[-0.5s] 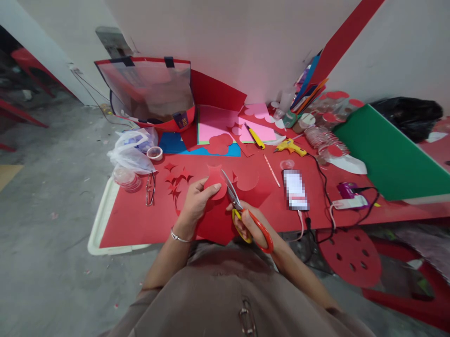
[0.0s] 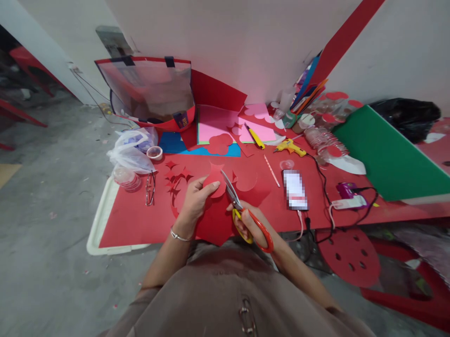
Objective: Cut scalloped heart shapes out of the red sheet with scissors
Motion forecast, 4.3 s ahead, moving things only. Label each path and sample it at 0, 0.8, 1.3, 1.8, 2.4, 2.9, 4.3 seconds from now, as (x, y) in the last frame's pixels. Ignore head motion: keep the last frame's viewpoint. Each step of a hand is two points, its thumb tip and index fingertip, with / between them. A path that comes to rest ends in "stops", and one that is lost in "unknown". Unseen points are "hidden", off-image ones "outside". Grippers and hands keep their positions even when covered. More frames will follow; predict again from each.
red sheet with scalloped cut edges: (216, 221) (215, 221) (215, 221) (215, 223) (215, 226) (214, 227) (206, 222)

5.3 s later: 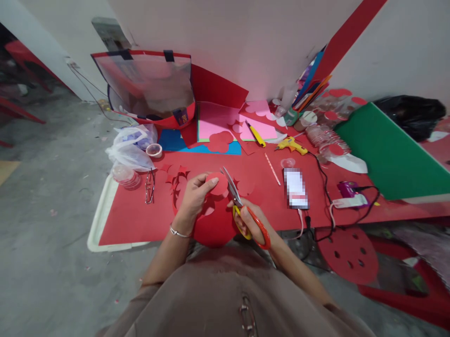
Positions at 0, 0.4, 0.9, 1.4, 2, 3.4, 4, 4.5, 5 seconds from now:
scissors with red and yellow handles: (239, 204) (238, 203) (240, 198) (234, 201) (246, 212) (276, 313) outside outside (308, 177)
small round red cutout: (218, 183) (217, 182) (215, 182) (218, 231) hidden (228, 317) outside (248, 336) (251, 186)
left hand: (218, 179)/(217, 179) (217, 176)/(216, 178) (214, 177)/(213, 179) (221, 231)/(222, 233) unknown
right hand: (240, 207)/(229, 209) (239, 204)/(228, 207) (232, 203)/(231, 200) (234, 207)/(237, 199) (240, 220)/(246, 208) outside/(250, 277) outside/(287, 307) outside/(288, 299) (270, 187)/(281, 157)

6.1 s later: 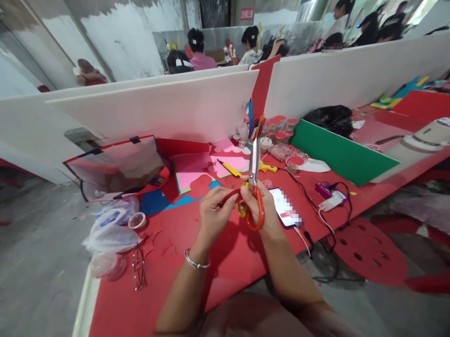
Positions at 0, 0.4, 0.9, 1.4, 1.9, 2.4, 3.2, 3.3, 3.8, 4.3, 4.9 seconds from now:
scissors with red and yellow handles: (253, 183) (256, 180) (254, 204) (247, 210) (246, 211) (246, 211) (259, 186) (259, 186) (257, 187) (263, 185) (264, 182)
left hand: (237, 196)/(240, 196) (239, 191)/(240, 194) (229, 188)/(226, 193) (229, 190)/(228, 195) (229, 192)/(227, 198) (228, 192)/(226, 199) (235, 192)/(233, 199) (236, 193)/(234, 194) (240, 200)/(246, 192) (237, 196)/(233, 187) (238, 196)/(235, 182)
right hand: (240, 188)/(241, 179) (245, 182)/(246, 177) (254, 212)/(240, 201) (250, 222)/(236, 218) (249, 224)/(234, 215) (248, 223)/(233, 214) (240, 197)/(244, 181) (239, 196)/(243, 180) (239, 198)/(242, 181) (244, 195)/(247, 180) (243, 192)/(248, 179)

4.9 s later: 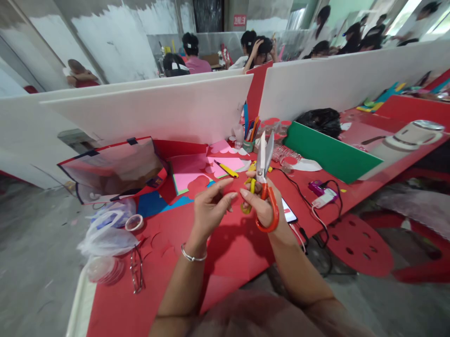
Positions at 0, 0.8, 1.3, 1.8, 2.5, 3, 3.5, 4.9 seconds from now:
scissors with red and yellow handles: (261, 180) (257, 183) (254, 182) (253, 180) (258, 183) (252, 186) (239, 199) (238, 202)
small round red cutout: (231, 192) (232, 194) (232, 195) (229, 194) (231, 197) (223, 194) (216, 194) (214, 197)
left hand: (237, 193)/(233, 180) (235, 193)/(236, 185) (234, 196)/(240, 189) (231, 194)/(234, 185) (234, 188)/(230, 190) (231, 186)/(227, 188) (222, 186)/(219, 188) (221, 189)/(218, 194)
right hand: (241, 189)/(246, 177) (239, 192)/(242, 179) (235, 193)/(239, 177) (235, 190)/(240, 176) (237, 190)/(243, 174) (233, 193)/(237, 179) (246, 215)/(228, 204) (243, 215)/(229, 207)

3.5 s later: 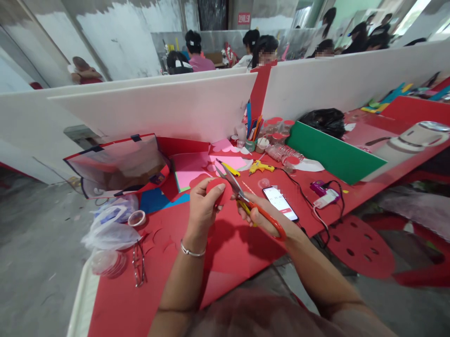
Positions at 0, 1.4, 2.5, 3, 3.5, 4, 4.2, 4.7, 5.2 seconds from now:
scissors with red and yellow handles: (241, 196) (240, 199) (244, 172) (229, 163) (233, 165) (233, 170) (230, 177) (236, 209) (231, 216)
small round red cutout: (219, 191) (216, 193) (217, 186) (213, 183) (211, 185) (218, 192) (213, 197) (214, 233) (207, 237)
left hand: (225, 183)/(222, 185) (224, 186)/(221, 191) (225, 182)/(221, 174) (224, 189)/(222, 173) (221, 187)/(215, 174) (231, 194)/(226, 179) (224, 199)/(217, 187) (217, 230)/(206, 221) (217, 244)/(200, 223)
right hand: (249, 212)/(230, 201) (245, 212)/(231, 204) (228, 183)/(228, 167) (217, 177)/(216, 163) (219, 179)/(218, 163) (223, 187)/(218, 169) (219, 196)/(215, 177) (218, 223)/(220, 204) (212, 230)/(216, 206)

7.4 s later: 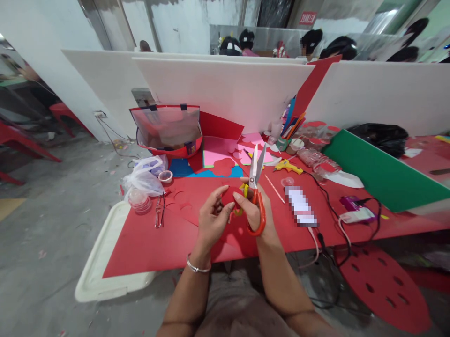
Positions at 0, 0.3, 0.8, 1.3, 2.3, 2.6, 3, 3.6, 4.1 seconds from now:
scissors with red and yellow handles: (253, 187) (251, 188) (252, 188) (251, 189) (246, 189) (244, 191) (247, 190) (243, 192) (241, 193)
right hand: (236, 192)/(240, 182) (234, 193)/(239, 182) (233, 194)/(239, 183) (232, 194)/(238, 182) (232, 191)/(236, 185) (232, 193)/(236, 187) (235, 192)/(238, 186) (231, 193)/(234, 186) (229, 197)/(232, 188)

